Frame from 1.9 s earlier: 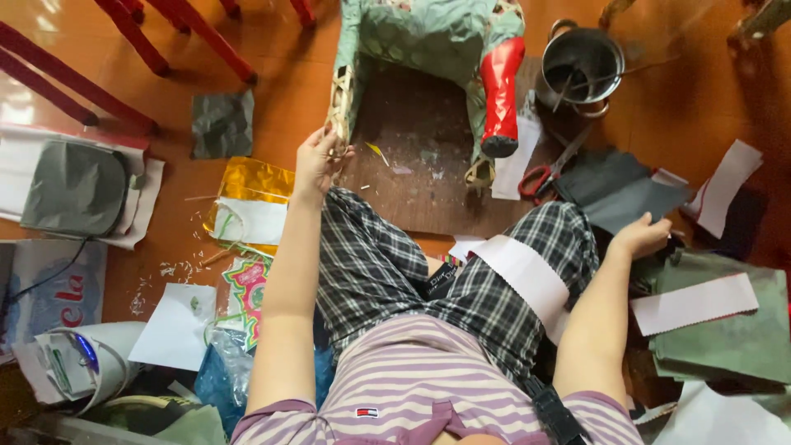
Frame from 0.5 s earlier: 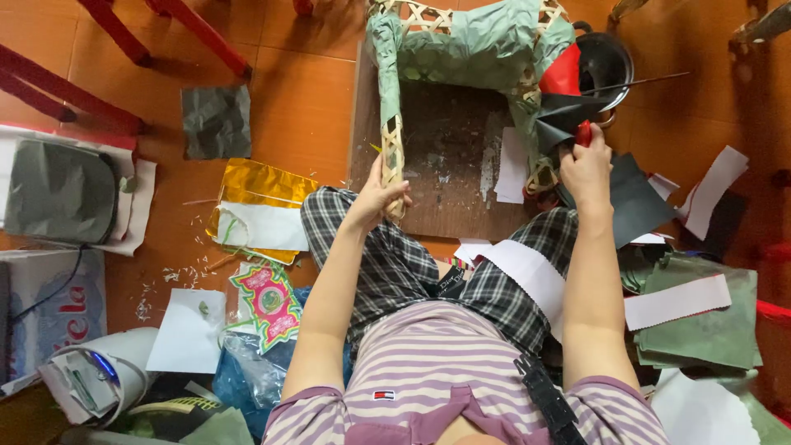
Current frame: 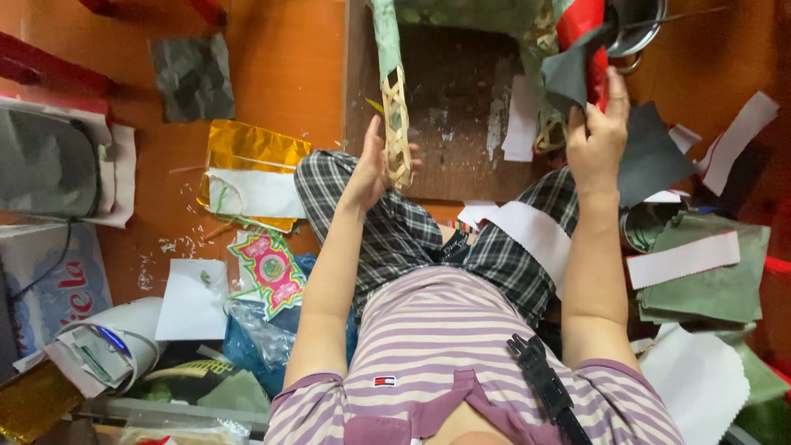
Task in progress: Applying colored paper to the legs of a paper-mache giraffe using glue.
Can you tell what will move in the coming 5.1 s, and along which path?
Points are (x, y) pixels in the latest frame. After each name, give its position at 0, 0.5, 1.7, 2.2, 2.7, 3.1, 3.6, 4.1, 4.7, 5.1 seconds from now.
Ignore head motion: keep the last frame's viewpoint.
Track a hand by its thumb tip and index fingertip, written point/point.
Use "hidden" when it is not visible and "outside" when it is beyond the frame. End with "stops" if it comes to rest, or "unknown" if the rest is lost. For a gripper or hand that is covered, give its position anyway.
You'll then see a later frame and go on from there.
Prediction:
paper-mache giraffe on bamboo frame: (470, 15) (418, 88) stops
black paper sheet: (571, 70) (446, 186) (449, 175) stops
red-handled scissors: hidden hidden hidden hidden (577, 175) (459, 253) (420, 218) (426, 220) (636, 215) (645, 243)
left hand: (373, 134)/(377, 115) (422, 189)/(415, 168) (374, 176)/(375, 176) (369, 169)/(373, 170) (387, 171)/(387, 174) (399, 170)/(399, 169) (400, 170)/(402, 170) (395, 172)/(396, 171) (334, 175)/(323, 156) (364, 172)/(359, 173)
right hand: (575, 112)/(578, 101) (464, 182)/(455, 173) (555, 149)/(554, 145) (551, 152)/(580, 138) (570, 173)/(583, 163) (447, 261)/(453, 238) (401, 208)/(413, 202) (415, 219)/(414, 207) (629, 217)/(660, 208) (585, 189)/(588, 192)

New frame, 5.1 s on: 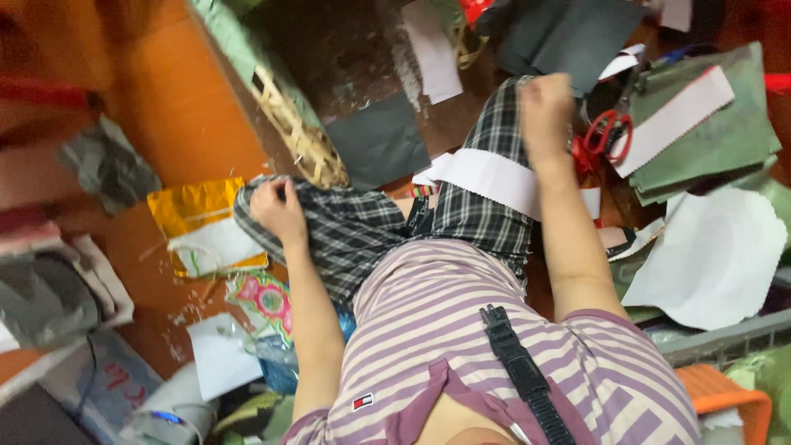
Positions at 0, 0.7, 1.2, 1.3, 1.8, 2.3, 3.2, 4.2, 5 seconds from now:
black paper sheet: (376, 143) (371, 133) (341, 165) (337, 162) (364, 157) (330, 176) (308, 160) (325, 156) (336, 153)
left hand: (292, 180)/(287, 184) (327, 174)/(327, 170) (328, 171)/(321, 163) (327, 174)/(322, 166) (339, 174)/(343, 161) (313, 175)/(330, 168) (285, 191)/(323, 164) (300, 130)/(288, 111) (324, 130)/(305, 107)
right hand: (521, 92)/(525, 94) (390, 140)/(390, 127) (370, 162)/(381, 123) (371, 154)/(371, 139) (379, 156)/(371, 160) (355, 226)/(334, 193) (323, 153)/(325, 149) (302, 132)/(298, 121) (339, 153)/(346, 146)

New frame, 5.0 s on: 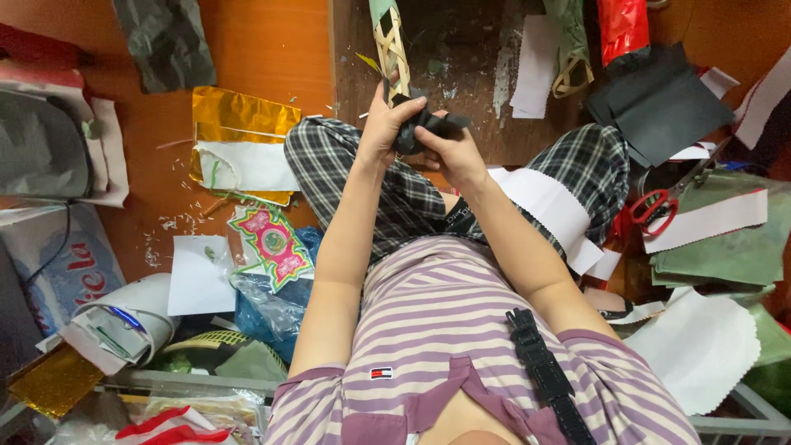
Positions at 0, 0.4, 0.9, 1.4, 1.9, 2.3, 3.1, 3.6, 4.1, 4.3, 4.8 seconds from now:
paper-mache giraffe on bamboo frame: (391, 43) (391, 43) (391, 43) (391, 43) (391, 43) (393, 61) (378, 36) outside outside outside outside
black paper sheet: (417, 130) (412, 128) (410, 132) (407, 133) (404, 131) (403, 133) (386, 146) (385, 150) (382, 151) (375, 150) (385, 130)
long red paper strip with white back: (551, 201) (551, 201) (551, 201) (551, 201) (551, 201) (551, 201) (527, 224) (522, 212) (560, 208) (651, 156) (673, 158)
left hand: (418, 103)/(403, 74) (419, 100)/(402, 75) (423, 108)/(404, 77) (415, 93)/(410, 81) (408, 83)/(418, 94) (406, 83)/(413, 94) (392, 98)/(389, 106) (388, 101)/(385, 107) (385, 106)/(385, 108) (378, 105)/(380, 104) (386, 86)/(391, 81)
right hand: (422, 132)/(431, 127) (419, 117)/(423, 103) (417, 111)/(415, 99) (414, 105)/(428, 89) (408, 99)/(403, 101) (447, 109)/(438, 93) (487, 187)/(495, 147) (504, 166)/(508, 129) (530, 131)/(527, 129) (622, 44)/(628, 19) outside

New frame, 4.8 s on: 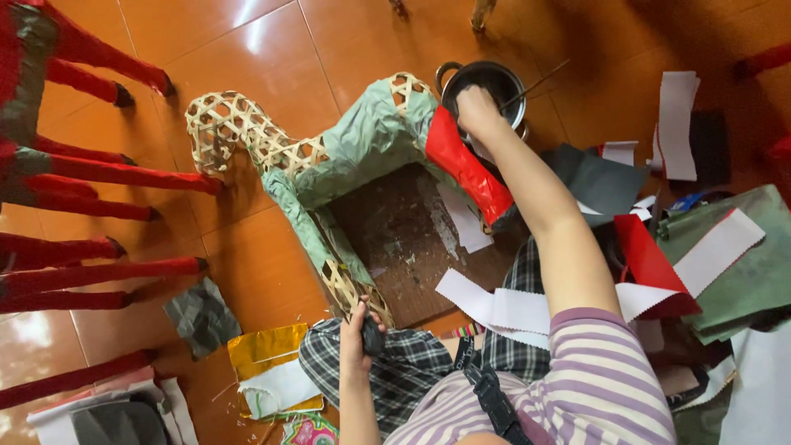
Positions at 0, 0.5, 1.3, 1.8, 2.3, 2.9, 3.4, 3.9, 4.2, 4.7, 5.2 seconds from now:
paper-mache giraffe on bamboo frame: (356, 148) (358, 150) (357, 174) (354, 228) (331, 271) (331, 271) (331, 271) (331, 271) (331, 271) (361, 214) (372, 206)
black paper sheet: (372, 336) (377, 336) (372, 337) (365, 366) stops
long red paper strip with white back: (637, 253) (634, 248) (460, 322) (407, 305) (418, 283) (433, 269) (426, 263) (428, 274) (437, 289) (261, 278) (376, 267)
left hand: (360, 305)/(366, 295) (375, 301)/(380, 294) (358, 282)/(370, 277) (339, 330)/(361, 324) (365, 302)/(370, 304) (370, 307)/(356, 300) (394, 298)/(377, 289) (363, 312)/(376, 292) (375, 310)/(361, 294) (324, 251)/(294, 243) (394, 290)/(364, 283)
right hand: (468, 112)/(467, 106) (473, 129)/(470, 131) (382, 298)/(361, 290) (382, 324)/(357, 317) (401, 297)/(422, 311) (403, 293)/(413, 277) (409, 292)/(418, 310) (365, 290)/(388, 267) (368, 297)/(376, 287) (366, 312)/(365, 269) (391, 276)/(400, 287)

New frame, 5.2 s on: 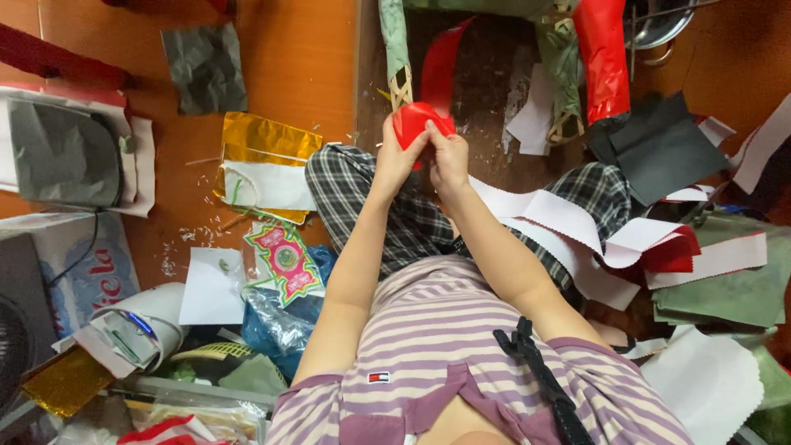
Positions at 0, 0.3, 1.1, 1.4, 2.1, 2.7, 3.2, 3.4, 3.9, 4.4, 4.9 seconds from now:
paper-mache giraffe on bamboo frame: (476, 6) (479, 6) outside outside (498, 5) outside outside outside outside outside outside
long red paper strip with white back: (433, 93) (434, 102) (409, 101) (392, 114) (457, 52) (415, 105) (397, 117) (399, 115) (428, 36) (413, 66) (399, 93)
left hand: (433, 131)/(396, 110) (425, 139)/(396, 118) (384, 108)/(318, 87) (366, 114)/(369, 141) (446, 86)/(443, 10) (423, 112)/(394, 91) (423, 122)/(380, 83) (424, 127)/(366, 92) (441, 60)/outside (419, 74)/(383, 48) (422, 86)/(382, 47)
right hand: (431, 117)/(434, 134) (442, 138)/(434, 157) (397, 107)/(401, 101) (401, 109)/(395, 108) (404, 109)/(406, 105) (426, 113)/(422, 126) (383, 89)/(398, 94) (385, 90)/(396, 85) (422, 75)/(407, 79) (421, 77)/(418, 97) (392, 42)/(390, 57)

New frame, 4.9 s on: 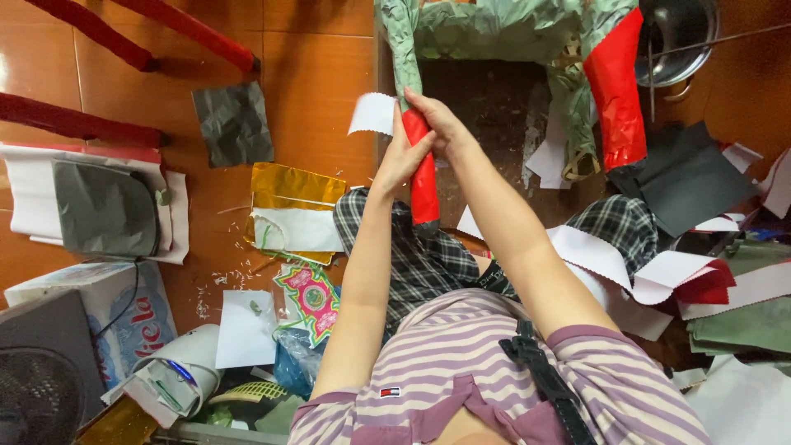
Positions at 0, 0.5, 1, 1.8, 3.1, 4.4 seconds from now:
paper-mache giraffe on bamboo frame: (494, 32) (507, 32) (516, 32) (519, 33) (487, 22) (489, 13)
long red paper strip with white back: (415, 136) (420, 136) (435, 116) (426, 150) (399, 157) (412, 129)
thin glue brush stick: (651, 83) (651, 83) (651, 83) (651, 83) (627, 75) (392, 134)
left hand: (434, 128)/(398, 98) (396, 70)/(365, 17) (435, 108)/(417, 95) (408, 112)/(363, 115) (378, 97)/(393, 103) (350, 86)/(381, 68)
right hand: (407, 94)/(407, 106) (403, 120)/(426, 74) (450, 104)/(446, 109) (412, 96)/(407, 73) (635, 100)/(633, 105) (428, 170)/(422, 151)

